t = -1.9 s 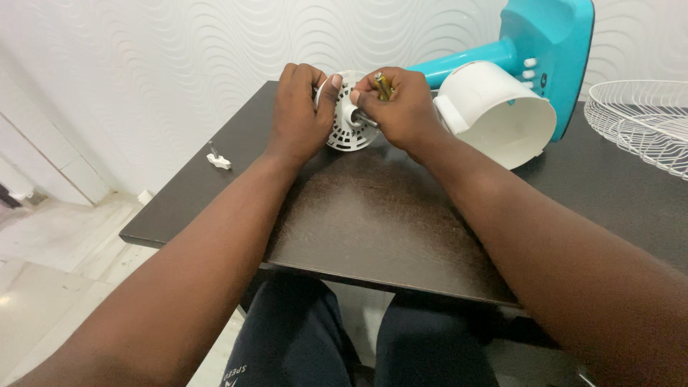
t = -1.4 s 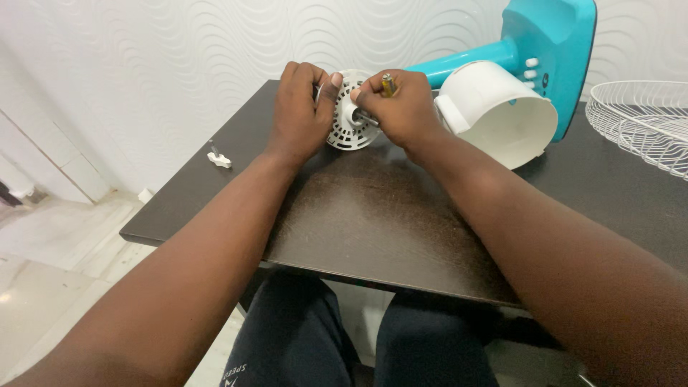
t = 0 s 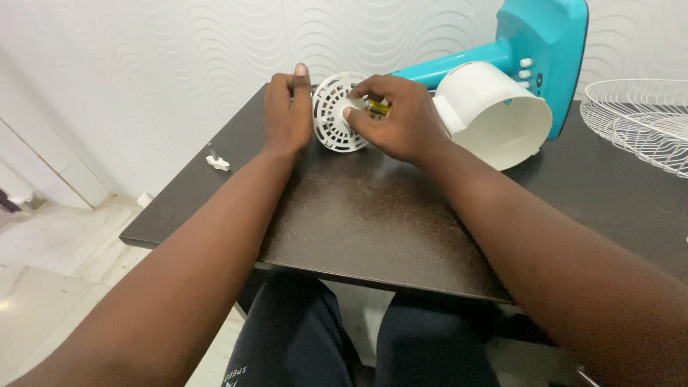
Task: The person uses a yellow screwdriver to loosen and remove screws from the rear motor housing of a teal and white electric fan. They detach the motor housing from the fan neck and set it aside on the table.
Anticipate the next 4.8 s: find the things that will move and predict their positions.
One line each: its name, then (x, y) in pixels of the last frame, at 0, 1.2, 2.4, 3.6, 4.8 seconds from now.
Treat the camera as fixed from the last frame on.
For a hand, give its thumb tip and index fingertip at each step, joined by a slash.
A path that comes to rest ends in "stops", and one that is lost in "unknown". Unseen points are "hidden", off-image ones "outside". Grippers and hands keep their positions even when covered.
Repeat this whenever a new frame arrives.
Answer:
yellow screwdriver: (375, 106) (381, 94) (377, 117) (372, 91) (361, 87)
fan motor with white vented plate: (340, 111) (339, 102) (322, 99) (326, 101) (320, 96)
left hand: (302, 68)/(302, 88) (314, 74)/(320, 96) (295, 69)/(325, 83) (304, 72)/(319, 83) (292, 74)/(325, 80)
right hand: (346, 114)/(354, 98) (352, 93)/(357, 95) (381, 65)/(372, 84) (374, 87)/(372, 83) (354, 89)/(371, 85)

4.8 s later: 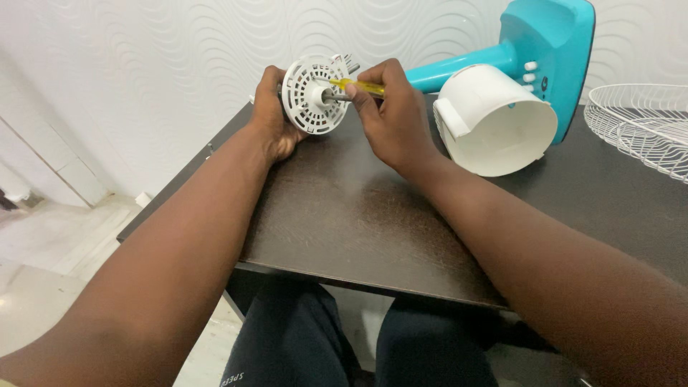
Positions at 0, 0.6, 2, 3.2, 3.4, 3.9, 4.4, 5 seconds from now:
yellow screwdriver: (355, 86) (353, 84) (360, 91) (372, 100) (372, 100) (365, 91) (360, 95) (357, 91)
left hand: (286, 74)/(320, 80) (289, 62)/(319, 73) (299, 64)/(284, 90) (302, 67)/(299, 81) (303, 67)/(298, 82) (301, 64)/(314, 81) (304, 62)/(315, 75) (289, 63)/(316, 73)
right hand: (348, 89)/(365, 85) (353, 86)/(364, 70) (364, 73)/(386, 100) (355, 90)/(372, 101) (355, 90)/(370, 102) (353, 98)/(364, 84) (358, 83)/(375, 107) (353, 101)/(355, 83)

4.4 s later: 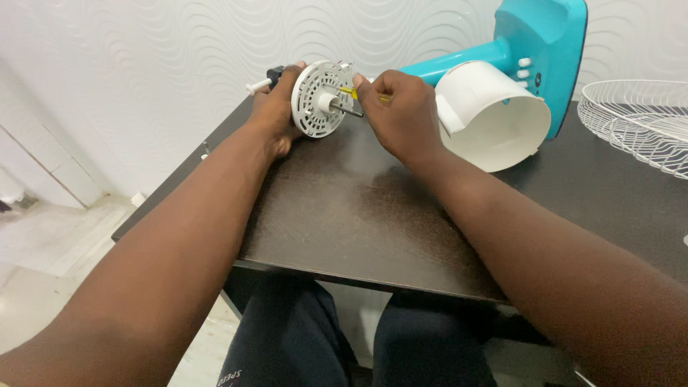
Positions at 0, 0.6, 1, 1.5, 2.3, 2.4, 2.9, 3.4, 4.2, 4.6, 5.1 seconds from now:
yellow screwdriver: (358, 94) (354, 89) (359, 84) (358, 84) (355, 89) (355, 91) (350, 98) (362, 97) (359, 107) stops
left hand: (301, 60)/(312, 74) (287, 61)/(314, 71) (291, 62)/(312, 73) (287, 61)/(304, 72) (290, 63)/(282, 83) (292, 62)/(287, 78) (300, 61)/(286, 78) (299, 64)/(272, 83) (304, 68)/(264, 88) stops
right hand: (356, 81)/(373, 105) (350, 99)/(352, 81) (363, 88)/(379, 68) (352, 82)/(372, 77) (357, 83)/(376, 99) (359, 84)/(380, 111) (354, 91)/(371, 116) (350, 101)/(366, 89) (347, 115)/(360, 108) (346, 118)/(361, 121) (344, 117)/(357, 111)

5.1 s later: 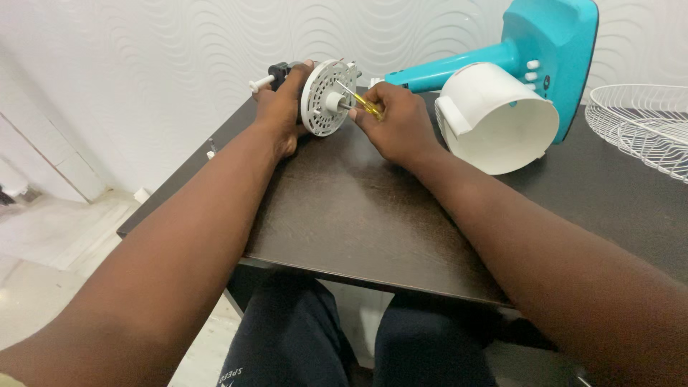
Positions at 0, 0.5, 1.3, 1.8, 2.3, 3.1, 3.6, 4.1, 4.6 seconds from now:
right hand: (350, 113)/(364, 107) (361, 104)/(363, 108) (358, 107)/(361, 94) (365, 87)/(376, 94) (363, 90)/(374, 88) (348, 97)/(366, 82) (347, 111)/(362, 96) (353, 91)/(358, 90) (347, 103)/(352, 98)

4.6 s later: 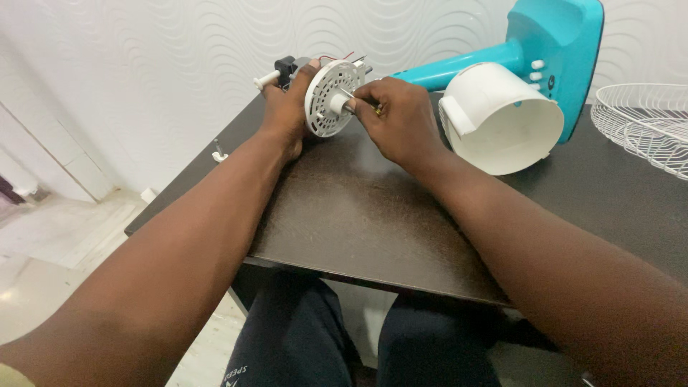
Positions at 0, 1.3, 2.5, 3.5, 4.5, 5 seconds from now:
yellow screwdriver: (363, 102) (368, 107) (369, 104) (391, 79) (410, 93) (419, 88)
fan motor with white vented plate: (327, 97) (330, 100) (331, 97) (333, 97) (359, 105) (369, 106)
left hand: (313, 64)/(273, 88) (319, 63)/(289, 71) (319, 63)/(290, 67) (311, 61)/(311, 73) (341, 62)/(309, 84) (347, 70)/(323, 100)
right hand: (351, 103)/(356, 97) (350, 108)/(363, 105) (356, 115)/(362, 112) (379, 79)/(387, 99) (384, 94)/(388, 109) (386, 96)/(403, 106)

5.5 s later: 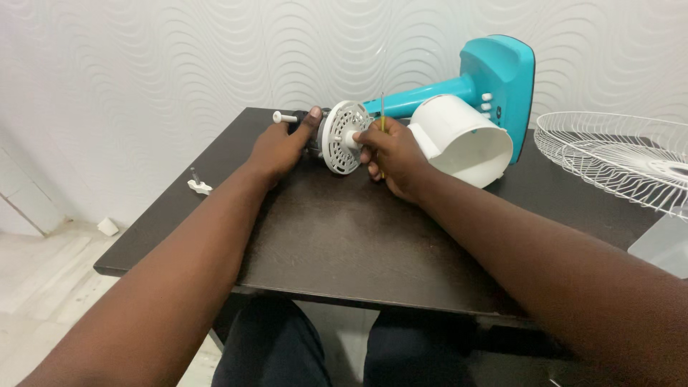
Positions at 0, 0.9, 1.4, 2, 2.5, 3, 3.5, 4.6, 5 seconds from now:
fan motor with white vented plate: (339, 137) (347, 138) (343, 138) (349, 148) (338, 136) (311, 136) (336, 140) stops
white plastic motor housing cover: (461, 141) (461, 141) (461, 141) (461, 141) (473, 139) (430, 66) (267, 63) (267, 113) (277, 115)
left hand: (317, 110)/(309, 131) (321, 117)/(307, 135) (318, 126)/(302, 136) (358, 98)/(342, 102) (462, 138)/(452, 117) (391, 56)/(377, 60) (248, 89)/(235, 90) (252, 123)/(236, 96) (265, 131)/(238, 98)

